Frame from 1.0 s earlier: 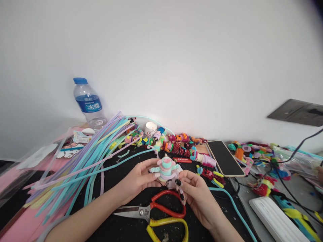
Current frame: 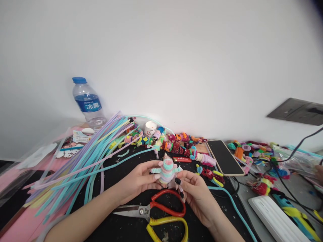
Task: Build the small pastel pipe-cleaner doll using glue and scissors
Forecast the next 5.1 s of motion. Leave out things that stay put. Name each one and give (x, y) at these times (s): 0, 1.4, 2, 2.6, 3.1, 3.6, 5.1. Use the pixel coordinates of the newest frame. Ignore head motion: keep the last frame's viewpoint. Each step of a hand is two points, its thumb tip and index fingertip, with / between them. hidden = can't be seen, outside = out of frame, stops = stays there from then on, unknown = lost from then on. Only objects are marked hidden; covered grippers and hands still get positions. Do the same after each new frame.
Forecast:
left hand: (162, 176)/(166, 165) (164, 178)/(165, 166) (166, 185)/(167, 170) (165, 179)/(166, 167) (165, 179)/(167, 168) (165, 182)/(167, 168) (163, 182)/(167, 171)
right hand: (177, 179)/(176, 178) (173, 182)/(174, 182) (170, 185)/(174, 184) (174, 180)/(176, 181) (176, 178)/(178, 181) (176, 179)/(180, 183) (175, 183)/(174, 185)

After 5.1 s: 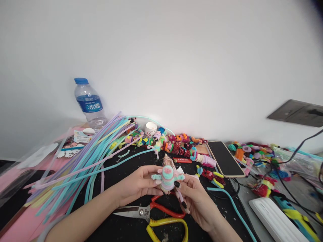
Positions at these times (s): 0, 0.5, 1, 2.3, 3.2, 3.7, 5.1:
pastel pipe-cleaner doll: (168, 177) (167, 178) (167, 178) (167, 170) (167, 174) (167, 175) (149, 145)
left hand: (163, 183)/(167, 172) (162, 183)/(167, 173) (162, 183)/(168, 174) (161, 176)/(165, 164) (161, 180)/(164, 169) (160, 180)/(164, 170) (145, 154)/(145, 148)
right hand: (175, 183)/(174, 186) (174, 185)/(172, 184) (173, 186)/(172, 185) (175, 180)/(174, 176) (175, 181)/(175, 182) (176, 183)/(174, 184) (166, 213)/(158, 194)

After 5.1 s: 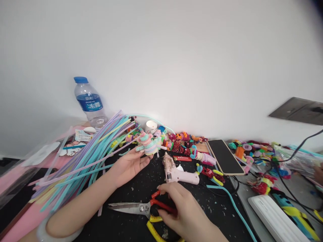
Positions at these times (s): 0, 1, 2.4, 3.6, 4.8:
pastel pipe-cleaner doll: (149, 144) (128, 132) (146, 147) (149, 154) (151, 154)
scissors with red and yellow handles: (150, 210) (155, 198) (180, 174) (176, 178) (175, 182)
left hand: (145, 152)/(145, 146) (131, 138)/(129, 134) (147, 152)/(144, 147) (153, 160)/(147, 149) (154, 160)/(151, 152)
right hand: (166, 209)/(158, 191) (173, 219)/(160, 197) (182, 182)/(186, 179) (178, 187)/(184, 187) (174, 190)/(181, 194)

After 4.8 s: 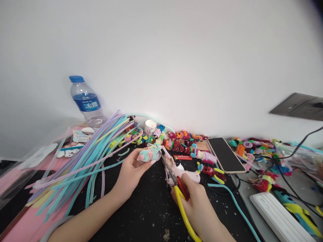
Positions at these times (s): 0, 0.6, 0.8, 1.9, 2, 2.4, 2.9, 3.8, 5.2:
pastel pipe-cleaner doll: (150, 154) (139, 141) (134, 137) (149, 147) (149, 148) (152, 151) stops
scissors with red and yellow handles: (176, 182) (168, 184) (163, 190) (181, 175) (183, 173) (185, 176) (183, 175) stops
left hand: (154, 160)/(151, 151) (141, 147)/(140, 138) (138, 144)/(136, 134) (146, 153)/(148, 147) (147, 155)/(149, 148) (148, 158)/(152, 154) stops
right hand: (174, 190)/(182, 194) (173, 194)/(175, 187) (169, 202)/(170, 191) (184, 185)/(181, 174) (186, 183)/(184, 174) (188, 184)/(189, 179) (187, 183)/(187, 175) (187, 184)/(186, 178) (186, 180)/(189, 184)

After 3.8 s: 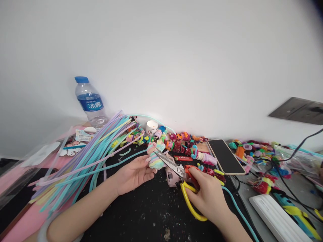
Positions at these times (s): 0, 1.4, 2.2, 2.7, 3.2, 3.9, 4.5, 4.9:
pastel pipe-cleaner doll: (156, 155) (155, 153) (141, 141) (156, 155) (163, 166) (168, 166) stops
scissors with red and yellow handles: (184, 176) (182, 177) (161, 200) (153, 203) stops
left hand: (151, 160)/(155, 158) (152, 159)/(154, 157) (145, 147)/(142, 138) (158, 162)/(155, 151) (166, 176)/(161, 165) (164, 175)/(164, 164) stops
right hand: (188, 185)/(187, 178) (187, 181)/(190, 185) (172, 212)/(171, 201) (175, 200)/(169, 183) (176, 196)/(171, 170) (178, 186)/(175, 168) stops

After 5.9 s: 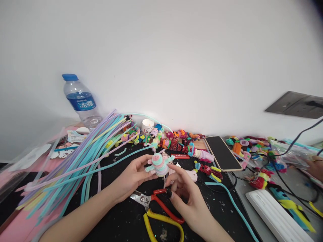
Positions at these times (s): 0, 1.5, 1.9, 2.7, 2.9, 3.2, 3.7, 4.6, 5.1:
pastel pipe-cleaner doll: (160, 164) (140, 142) (143, 145) (146, 146) (149, 148) (155, 153) (157, 156) (160, 158) (160, 159)
short lilac pipe-cleaner piece: (159, 153) (159, 153) (159, 153) (167, 149) (166, 150) (166, 157) (164, 162) hidden hidden
left hand: (157, 170)/(159, 159) (140, 149)/(137, 143) (142, 150)/(140, 144) (144, 152)/(142, 144) (146, 154)/(147, 146) (151, 161)/(152, 150) (154, 163)/(154, 154) (154, 163)/(155, 156) (155, 164)/(156, 158)
right hand: (169, 190)/(168, 166) (178, 159)/(172, 156) (167, 150)/(166, 151) (174, 146)/(172, 151) (177, 150)/(175, 153) (174, 159)/(173, 164) (171, 165)/(168, 170) (170, 167)/(168, 175) (168, 170)/(166, 173)

